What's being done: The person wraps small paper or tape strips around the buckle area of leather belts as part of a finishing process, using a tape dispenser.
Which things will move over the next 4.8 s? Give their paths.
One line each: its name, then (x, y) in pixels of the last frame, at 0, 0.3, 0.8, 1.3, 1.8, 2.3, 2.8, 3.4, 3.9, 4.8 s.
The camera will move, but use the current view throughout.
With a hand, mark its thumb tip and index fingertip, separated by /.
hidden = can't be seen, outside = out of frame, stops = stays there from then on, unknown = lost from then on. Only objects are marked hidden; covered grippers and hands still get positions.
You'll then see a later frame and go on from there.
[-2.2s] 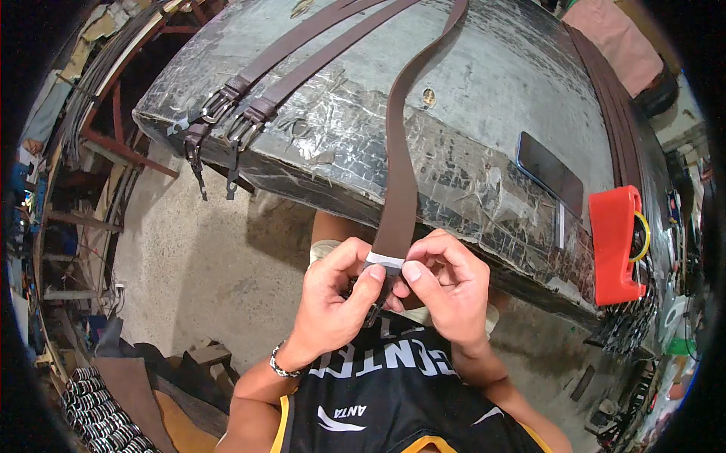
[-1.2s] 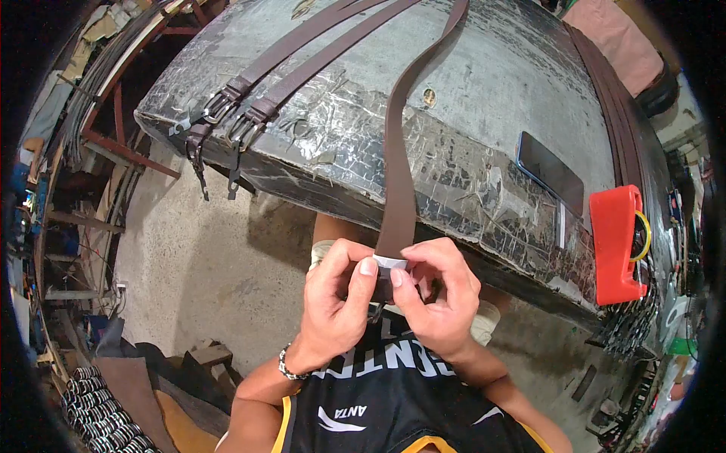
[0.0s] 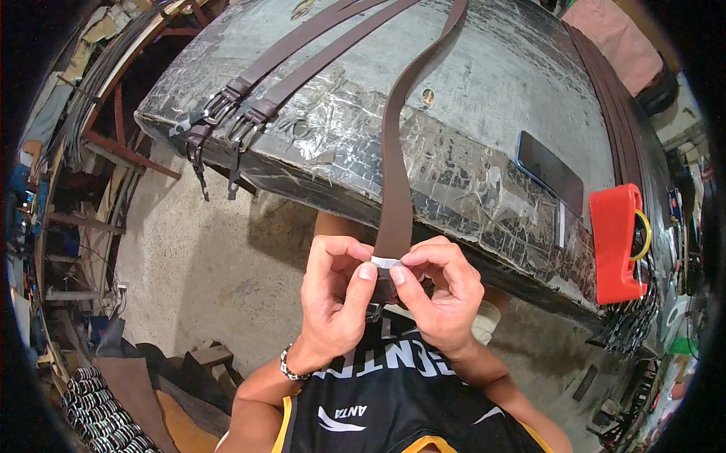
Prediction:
brown leather belt: (391, 147) (391, 147) (389, 148) (397, 149) (394, 148) (398, 148) (409, 149) (412, 149) (414, 147) (463, 103)
white paper label strip: (385, 262) (384, 262) (379, 265) (385, 264) (381, 262) (378, 259) (377, 257) (378, 255) (392, 256) (415, 266)
left hand: (373, 269)/(362, 253) (371, 268)/(363, 253) (368, 269)/(358, 252) (374, 267)/(362, 253) (369, 266)/(355, 246) (368, 264)/(375, 269) (367, 260)/(374, 262) (377, 276)/(382, 265) (382, 272)/(388, 266) (409, 279)/(406, 282)
right hand: (395, 271)/(406, 259) (394, 272)/(402, 258) (392, 273)/(397, 260) (393, 270)/(403, 255) (388, 267)/(400, 248) (387, 267)/(397, 272) (383, 263)/(398, 269) (388, 262)/(402, 266) (419, 271)/(416, 262) (653, 293)/(652, 290)

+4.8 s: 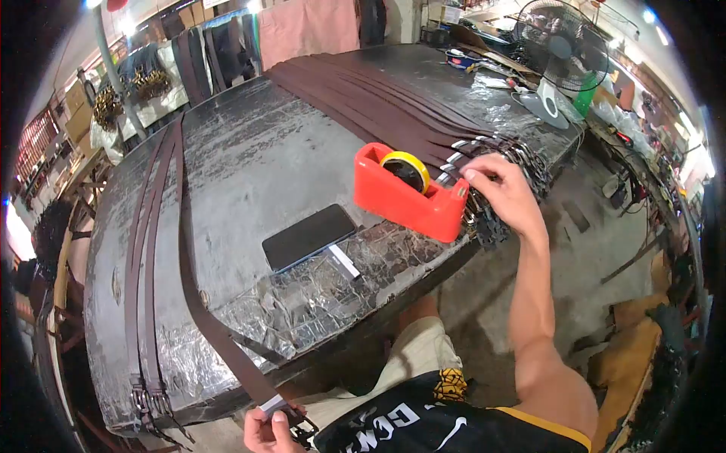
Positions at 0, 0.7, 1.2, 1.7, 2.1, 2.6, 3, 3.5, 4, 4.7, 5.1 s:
brown leather belt: (196, 308) (197, 293) (196, 288) (198, 289) (198, 294) (191, 308) (210, 346) (208, 351) (214, 347) stops
white paper label strip: (272, 404) (277, 391) (278, 385) (279, 384) (282, 383) (280, 383) (274, 398) stops
piece of clear tape: hidden (448, 178) (464, 189) (465, 190) (468, 194) (358, 302) (276, 400) (272, 408) (273, 403) (272, 401) hidden
left hand: (277, 413)/(277, 416) (283, 400)/(282, 405) (283, 394)/(285, 400) (283, 393)/(286, 396) (287, 392)/(286, 395) (283, 393)/(283, 387) (281, 411)/(281, 407) (284, 410)/(285, 410) stops
right hand: (468, 175)/(467, 173) (452, 177)/(451, 185) (471, 191)/(464, 193) (470, 191)/(462, 195) (471, 194)/(464, 197) (366, 303)/(359, 297) (291, 401)/(275, 398) (278, 406)/(241, 369) (281, 403)/(245, 375) (280, 401)/(245, 376) (280, 397)/(248, 362)

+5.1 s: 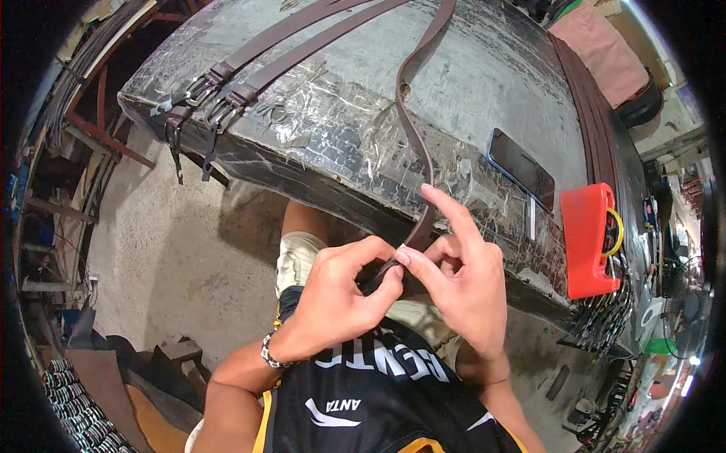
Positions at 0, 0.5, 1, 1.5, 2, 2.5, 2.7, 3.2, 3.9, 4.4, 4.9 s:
brown leather belt: (415, 142) (417, 146) (414, 142) (412, 137) (409, 135) (410, 133) (411, 131) (420, 136) (416, 139) (405, 136) (403, 132)
left hand: (397, 273)/(393, 262) (395, 268)/(397, 266) (395, 269)/(398, 264) (399, 255)/(393, 245) (387, 245)/(393, 251) (387, 236)/(392, 247) (397, 251)/(392, 247) (402, 257)/(399, 257) (394, 260)/(393, 261) (385, 252)/(387, 253) (395, 254)/(389, 251)
right hand: (410, 254)/(429, 191) (415, 257)/(443, 179) (416, 253)/(414, 242) (413, 250)/(411, 245) (414, 254)/(412, 248) (416, 253)/(415, 247) (421, 251)/(421, 246) (419, 259)/(418, 248) (414, 264)/(412, 255) stops

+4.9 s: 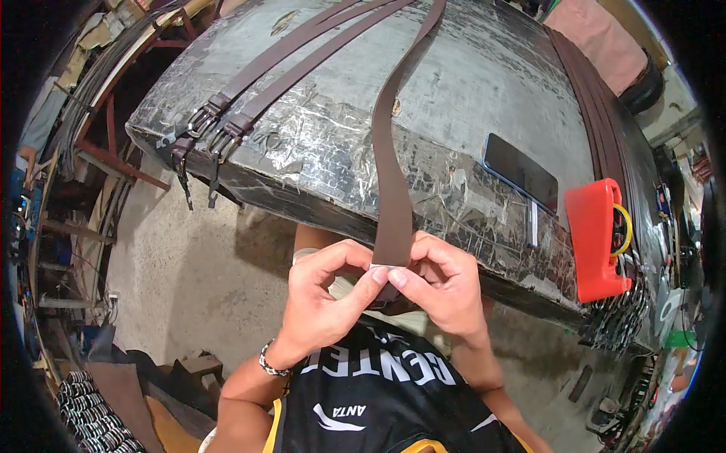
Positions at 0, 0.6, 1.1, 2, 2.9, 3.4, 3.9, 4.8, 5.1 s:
brown leather belt: (385, 152) (383, 153) (385, 148) (527, 136) (652, 233) hidden (688, 314) (656, 288) (663, 277)
white paper label strip: (386, 267) (384, 272) (391, 271) (476, 309) (583, 373) hidden (636, 411) (614, 384) (621, 385)
left hand: (383, 271)/(378, 269) (367, 271)/(371, 279) (381, 259)/(390, 259) (493, 294)/(486, 278) unknown
right hand: (395, 273)/(402, 272) (397, 273)/(403, 275) (406, 272)/(405, 273) (486, 334)/(469, 301) (579, 392)/(591, 373) (580, 436)/(589, 419) unknown

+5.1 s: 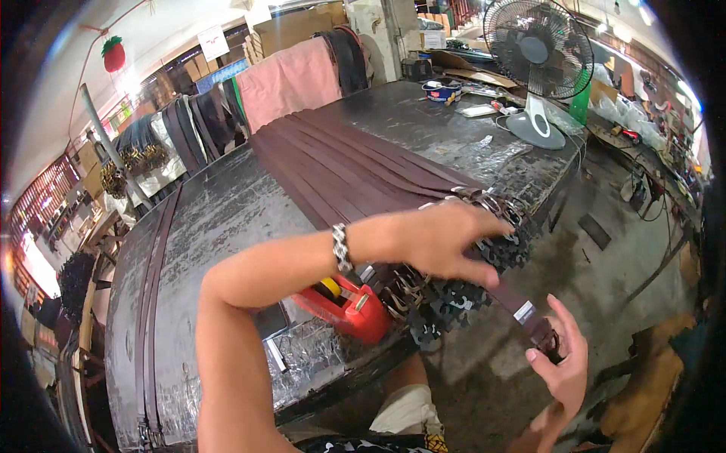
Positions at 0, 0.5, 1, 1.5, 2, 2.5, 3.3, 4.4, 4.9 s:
brown leather belt: (408, 204) (435, 232) (440, 207) (425, 228) (388, 193) (382, 194) (341, 194) hidden hidden
white paper label strip: (524, 311) (519, 321) (511, 295) (529, 306) (468, 247) (417, 206) (410, 219) hidden hidden
left hand: (485, 274)/(506, 225) (485, 305)/(510, 291) (480, 285)/(504, 270) (468, 271)/(485, 260) (421, 217)/(438, 201) (364, 197)/(376, 164) (192, 384)/(188, 364) (196, 401)/(187, 388) (196, 400)/(188, 388)
right hand: (530, 357)/(552, 299) (530, 360)/(557, 317) (532, 351)/(556, 319) (552, 359)/(576, 324) (498, 298)/(516, 272) (442, 243)/(459, 223) (432, 241)/(451, 219) (272, 365)/(278, 357) (268, 366)/(278, 356)

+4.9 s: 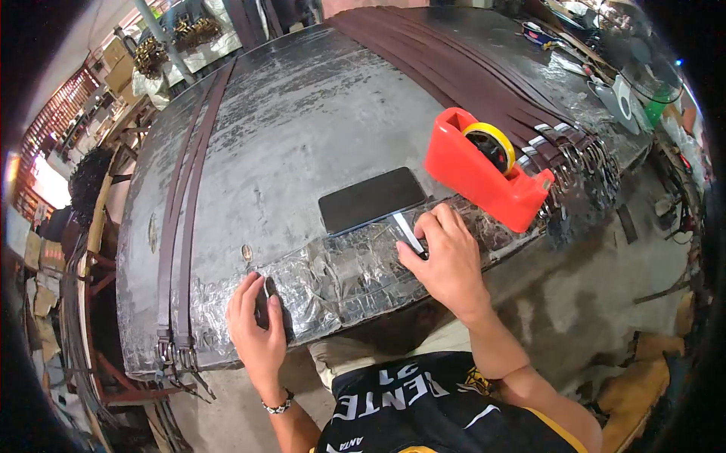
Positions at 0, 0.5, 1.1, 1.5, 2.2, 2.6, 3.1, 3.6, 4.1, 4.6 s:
brown leather belt: (189, 215) (189, 215) (187, 225) (195, 214) (199, 235) (207, 230) (229, 250) stops
white paper label strip: (407, 232) (408, 231) (413, 229) (411, 227) (409, 229) (411, 226) (411, 230) (405, 223) (409, 219) (397, 221)
left hand: (270, 299)/(260, 282) (194, 329)/(171, 322) (190, 333)/(179, 334) (210, 317)/(195, 300) (219, 313)/(209, 300) (224, 311)/(213, 298) (225, 317)/(213, 304) (227, 318)/(216, 304) stops
right hand: (405, 247)/(425, 234) (406, 243)/(424, 237) (423, 246)/(439, 239) (422, 245)/(436, 234) (425, 247)/(434, 236) (427, 226)/(431, 227) (413, 230)/(415, 223) (403, 236)/(415, 232) (404, 231)/(418, 234) (389, 236)/(411, 228)

